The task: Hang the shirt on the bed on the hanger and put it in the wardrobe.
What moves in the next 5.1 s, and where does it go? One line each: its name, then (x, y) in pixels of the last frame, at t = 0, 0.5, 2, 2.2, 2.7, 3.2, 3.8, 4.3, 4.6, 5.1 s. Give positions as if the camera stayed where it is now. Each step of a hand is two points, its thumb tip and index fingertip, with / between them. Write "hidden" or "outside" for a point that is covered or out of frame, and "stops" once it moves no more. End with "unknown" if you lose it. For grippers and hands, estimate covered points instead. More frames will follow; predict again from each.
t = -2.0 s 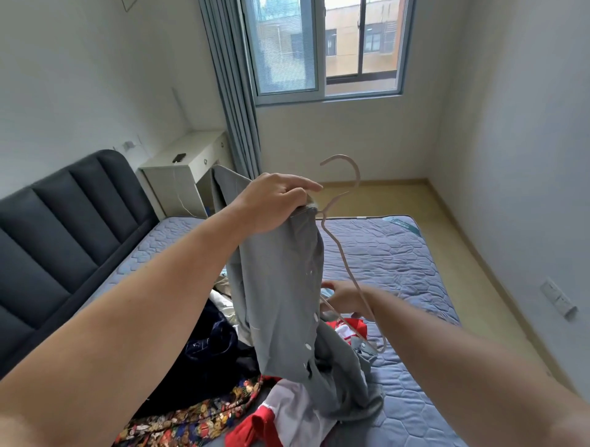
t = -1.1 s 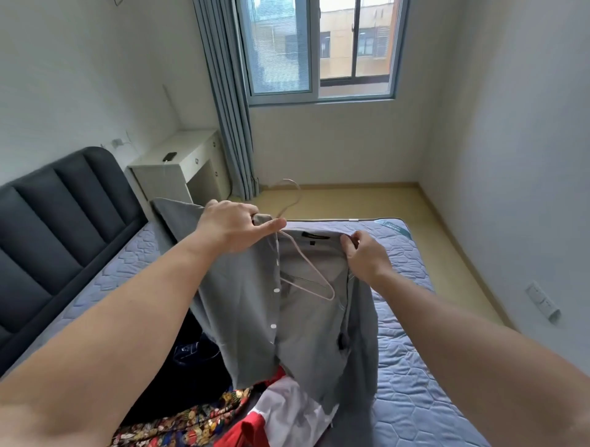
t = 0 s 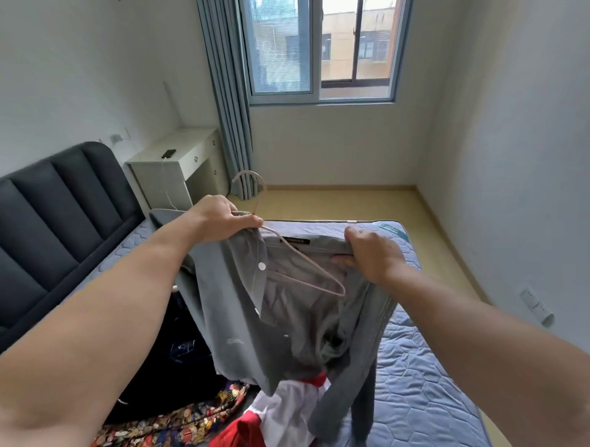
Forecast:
grey button-up shirt: (281, 309) (281, 315) (310, 298) (311, 298) (313, 298) (309, 304) (306, 293) (306, 289) (313, 301) (334, 307)
pink hanger: (263, 230) (274, 241) (312, 189) (322, 188) (328, 197) (321, 190) (324, 188) (313, 192) (318, 206) (324, 202)
left hand: (264, 221)/(222, 225) (276, 230)/(235, 242) (230, 207)/(240, 204) (219, 224)/(227, 209) (228, 239)/(236, 221) (256, 206)/(260, 203) (259, 206)/(266, 200) (253, 206)/(253, 186) (260, 225)/(269, 219) (304, 216)/(287, 208)
right hand: (332, 256)/(354, 243) (339, 237)/(348, 235) (358, 204)/(361, 212) (366, 206)/(367, 214) (370, 217)/(369, 220) (376, 218)/(382, 200) (347, 199)/(364, 201) (359, 224)/(354, 217) (362, 223)/(366, 224) (373, 214)/(377, 213)

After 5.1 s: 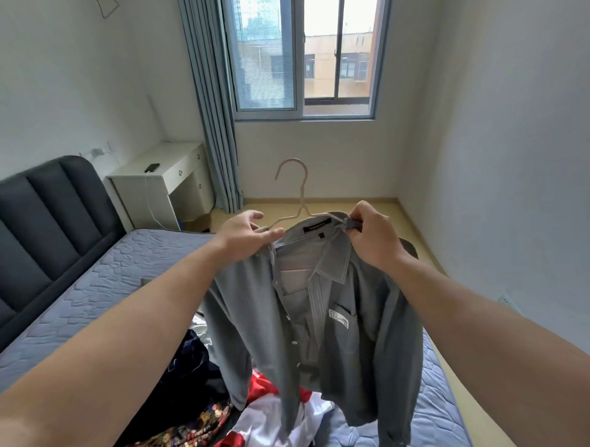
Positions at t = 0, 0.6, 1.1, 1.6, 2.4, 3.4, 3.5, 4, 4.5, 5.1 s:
grey button-up shirt: (313, 318) (296, 317) (294, 320) (307, 324) (314, 316) (335, 324) (347, 325) (421, 369) outside hidden
pink hanger: (302, 216) (301, 211) (298, 217) (318, 220) (317, 215) (350, 237) (361, 235) (490, 306) hidden hidden
left hand: (283, 229)/(267, 221) (275, 212)/(266, 224) (269, 216)/(261, 220) (242, 232)/(243, 218) (284, 218)/(281, 208) (329, 233)/(327, 234) (340, 232)/(341, 233) (459, 287)/(463, 288) outside unknown
right hand: (349, 227)/(352, 226) (352, 237)/(344, 225) (333, 232)/(333, 239) (351, 237)/(346, 236) (353, 227)/(346, 228) (382, 252)/(375, 256) (390, 244)/(389, 252) (524, 333)/(523, 340) unknown

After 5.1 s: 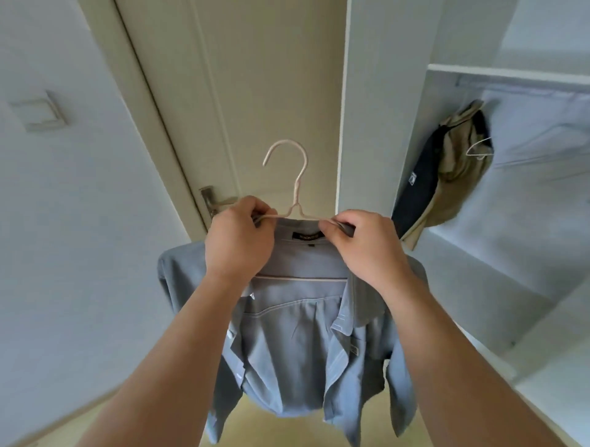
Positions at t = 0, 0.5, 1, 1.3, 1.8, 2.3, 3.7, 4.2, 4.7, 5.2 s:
grey button-up shirt: (290, 323) (386, 245) (456, 215) (479, 214) (456, 196) (434, 176) (458, 171) (462, 160) (457, 164) (457, 165)
pink hanger: (296, 215) (417, 167) (488, 157) (497, 148) (470, 142) (462, 136) (494, 128) (494, 115) (491, 107) (487, 94)
white wire hanger: (493, 147) (493, 147) (493, 147) (493, 147) (493, 147) (493, 147) (582, 164) (564, 156) (569, 147) (569, 141)
bunch of white wire hangers: (549, 147) (549, 147) (549, 147) (549, 147) (549, 147) (549, 147) outside outside stops
left hand: (268, 212)/(271, 212) (399, 166)/(400, 167) (480, 163)/(484, 161) (500, 152)/(494, 156) (475, 138)/(470, 147) (465, 136)/(465, 141) (489, 137)/(499, 128) (496, 123)/(494, 113) (486, 117)/(495, 107) (479, 109)/(489, 102)
right hand: (322, 222)/(332, 238) (431, 171)/(427, 175) (498, 166)/(493, 171) (499, 160)/(497, 167) (474, 147)/(467, 152) (481, 144)/(487, 126) (554, 169)/(559, 169) (534, 161)/(535, 161) (523, 165)/(517, 165) (516, 162)/(510, 162)

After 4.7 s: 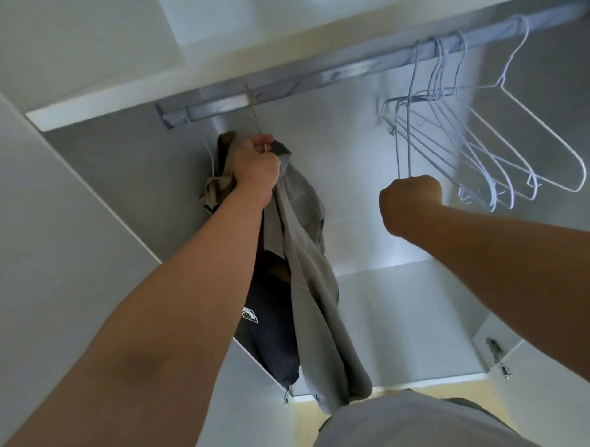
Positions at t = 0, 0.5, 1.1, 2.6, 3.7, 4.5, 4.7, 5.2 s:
grey button-up shirt: (309, 272) (305, 263) (312, 261) (395, 223) stops
pink hanger: (264, 143) (234, 125) (245, 133) (248, 139) stops
white wire hanger: (403, 143) (403, 134) (413, 134) (410, 137) (441, 129) (469, 137) (466, 144) (454, 158)
bunch of white wire hangers: (461, 138) (461, 138) (461, 138) (447, 118) (455, 124) stops
left hand: (272, 163)/(273, 140) (244, 155)/(249, 136) (271, 162)/(254, 145) (419, 136)/(406, 160) (442, 128)/(445, 150) (440, 158)/(429, 184) (437, 169)/(415, 191) (428, 195)/(397, 218)
right hand: (410, 212)/(404, 217) (399, 215)/(391, 221) (420, 192)/(421, 195) (496, 174)/(505, 150) (496, 143)/(501, 157) (503, 156)/(510, 150) (500, 152)/(507, 151) (487, 135)/(504, 164)

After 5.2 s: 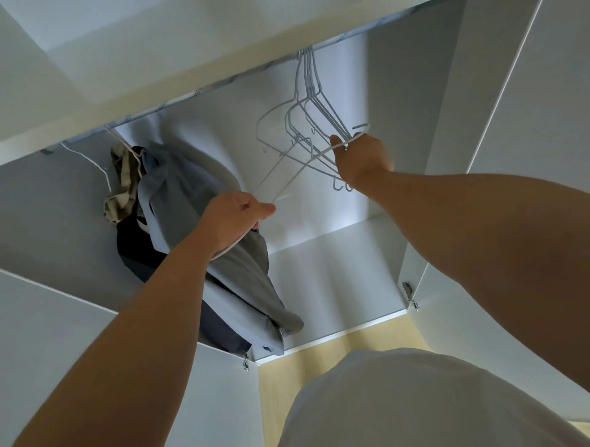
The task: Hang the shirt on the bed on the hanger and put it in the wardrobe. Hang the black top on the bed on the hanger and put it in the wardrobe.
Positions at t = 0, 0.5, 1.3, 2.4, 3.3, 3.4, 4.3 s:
white wire hanger: (290, 170) (272, 183) (276, 177) (313, 149) (328, 204) (338, 228) hidden
bunch of white wire hangers: (315, 120) (319, 123) (330, 114) (380, 88) (371, 125) (371, 125) hidden
left hand: (273, 204)/(264, 221) (258, 211)/(266, 228) (274, 193)/(279, 214) (312, 169)/(320, 186) (357, 249)/(348, 249) (374, 272)/(363, 267) unknown
right hand: (337, 134)/(353, 158) (341, 136)/(352, 152) (358, 132)/(366, 144) (411, 145)/(428, 121) (344, 256)/(347, 271) (364, 290)/(369, 313) unknown

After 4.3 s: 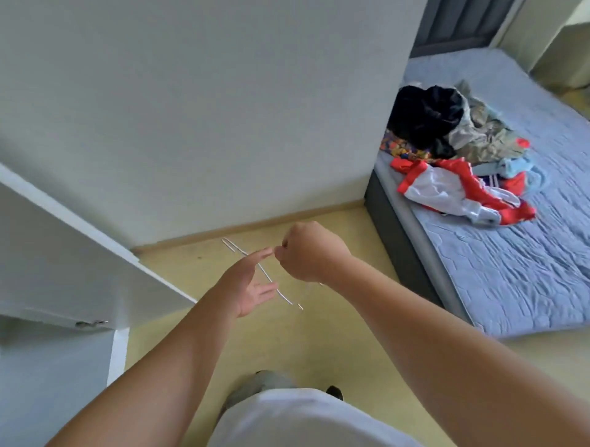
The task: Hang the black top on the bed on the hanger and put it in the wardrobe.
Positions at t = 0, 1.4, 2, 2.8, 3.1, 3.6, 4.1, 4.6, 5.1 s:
white wire hanger: (267, 272) (485, 139) (507, 120) (482, 125) (490, 122) (479, 127) (491, 123) (560, 53) outside
black velvet top: (429, 112) (429, 112) (429, 112) (429, 112) (429, 112) (434, 116) (455, 120) (482, 124) (525, 137)
left hand: (277, 253)/(270, 253) (502, 118)/(497, 124) (465, 92)/(470, 93) (458, 117)/(458, 115) (464, 118)/(459, 108) (451, 121)/(446, 126) (472, 114)/(482, 116) (501, 76)/(516, 69) (528, 86)/(546, 92)
right hand: (283, 245)/(298, 257) (498, 130)/(495, 134) (501, 117)/(496, 114) (488, 122)/(483, 129) (496, 119)/(488, 127) (488, 124)/(477, 130) (496, 108)/(487, 117) (548, 71)/(555, 62) outside

